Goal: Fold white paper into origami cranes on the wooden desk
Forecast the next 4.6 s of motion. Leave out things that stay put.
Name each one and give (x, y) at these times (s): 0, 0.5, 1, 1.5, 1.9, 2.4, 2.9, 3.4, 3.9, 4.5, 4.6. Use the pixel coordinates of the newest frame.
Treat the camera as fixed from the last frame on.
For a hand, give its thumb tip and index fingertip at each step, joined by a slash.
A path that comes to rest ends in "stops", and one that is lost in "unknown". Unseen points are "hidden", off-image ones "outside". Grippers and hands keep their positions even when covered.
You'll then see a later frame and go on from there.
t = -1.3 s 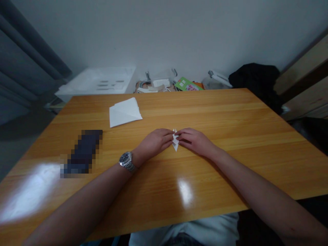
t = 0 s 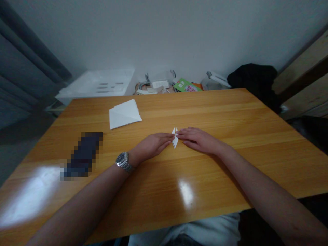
white origami crane: (175, 138) (173, 136) (172, 137) (172, 137) (172, 136) (170, 136) stops
left hand: (170, 144)/(176, 140) (172, 142)/(173, 137) (170, 140)/(172, 138) (170, 140)/(173, 138) (170, 143)/(172, 139) (162, 150)/(165, 137) (161, 148)/(162, 133) (162, 148)/(166, 138) (166, 151)/(170, 140) stops
right hand: (184, 142)/(175, 139) (183, 144)/(174, 138) (181, 144)/(172, 138) (181, 144)/(172, 138) (180, 144)/(172, 138) (180, 144)/(172, 140) stops

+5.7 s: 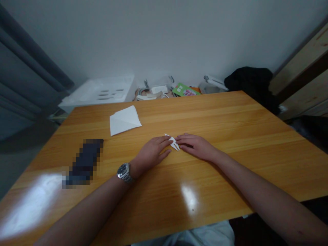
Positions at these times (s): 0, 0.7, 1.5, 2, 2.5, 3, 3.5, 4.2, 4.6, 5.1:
white origami crane: (173, 142) (172, 146) (170, 138) (174, 145) (172, 146) (172, 148) (175, 149) (175, 142) (174, 142) (176, 146)
left hand: (170, 151)/(173, 142) (169, 147)/(171, 141) (170, 140)/(165, 139) (171, 141)/(168, 140) (171, 140)/(167, 140) stops
right hand: (181, 147)/(174, 145) (180, 145)/(176, 144) (176, 142)/(177, 141) (174, 148)/(176, 148) (173, 151)/(176, 152) (172, 151)/(174, 151) (173, 147)/(174, 150) stops

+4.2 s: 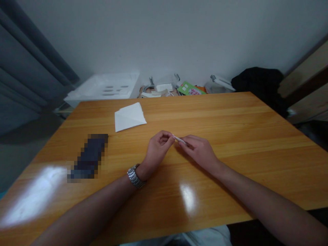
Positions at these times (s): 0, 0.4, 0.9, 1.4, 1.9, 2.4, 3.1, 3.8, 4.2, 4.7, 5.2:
white origami crane: (180, 141) (179, 141) (181, 145) (182, 145) (185, 145) (185, 146) (185, 146) (185, 147) (186, 145) stops
left hand: (175, 138)/(172, 139) (176, 137)/(173, 138) (176, 137)/(174, 138) (177, 138)/(175, 140) (179, 139)/(176, 141) (180, 140)/(178, 142) (179, 140)/(177, 141) (179, 141)/(177, 143) (181, 143)/(179, 143) (179, 141)/(177, 143) (176, 138)/(175, 140)
right hand: (180, 144)/(178, 146) (180, 145)/(177, 146) (178, 144)/(178, 147) (178, 145)/(180, 150) (179, 144)/(181, 150) (179, 145)/(181, 150) (180, 144)/(184, 150) (179, 145)/(181, 150) (179, 144)/(181, 149) (180, 143)/(180, 147) (179, 144)/(180, 146)

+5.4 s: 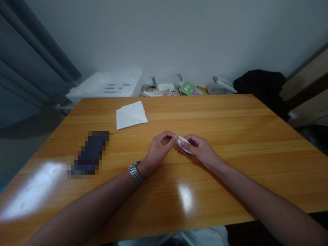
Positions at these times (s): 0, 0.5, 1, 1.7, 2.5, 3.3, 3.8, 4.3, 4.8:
left hand: (178, 138)/(176, 140) (178, 139)/(177, 138) (179, 139)/(176, 138) (179, 139)/(176, 138) (179, 142)/(178, 139) (180, 143)/(180, 144) (181, 144)/(180, 146) (182, 142)/(179, 142) (182, 141)/(179, 142)

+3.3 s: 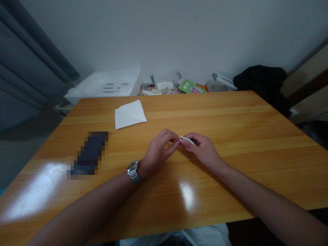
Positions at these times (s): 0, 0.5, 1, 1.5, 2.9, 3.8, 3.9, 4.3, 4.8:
right hand: (181, 142)/(181, 143) (181, 142)/(182, 143) (184, 140)/(183, 140) (183, 140)/(183, 139) (184, 139)/(182, 140) (185, 138)/(185, 140) (186, 137)/(186, 139) (183, 139)/(183, 140) (183, 139)/(182, 139)

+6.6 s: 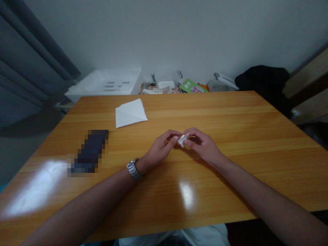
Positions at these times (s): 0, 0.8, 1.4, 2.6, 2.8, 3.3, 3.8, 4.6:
white origami crane: (182, 140) (188, 158) (187, 155) (182, 141) (181, 140) (181, 139) stops
left hand: (178, 138)/(182, 137) (178, 140)/(178, 139) (182, 155)/(178, 155) (180, 142)/(178, 142) (179, 140)/(178, 142) (177, 138)/(176, 141) stops
right hand: (185, 141)/(184, 139) (185, 141)/(183, 138) (191, 147)/(183, 146) (184, 141)/(186, 141) (185, 140)/(186, 141) (186, 138)/(187, 142) (187, 137)/(189, 141) (189, 136)/(190, 139)

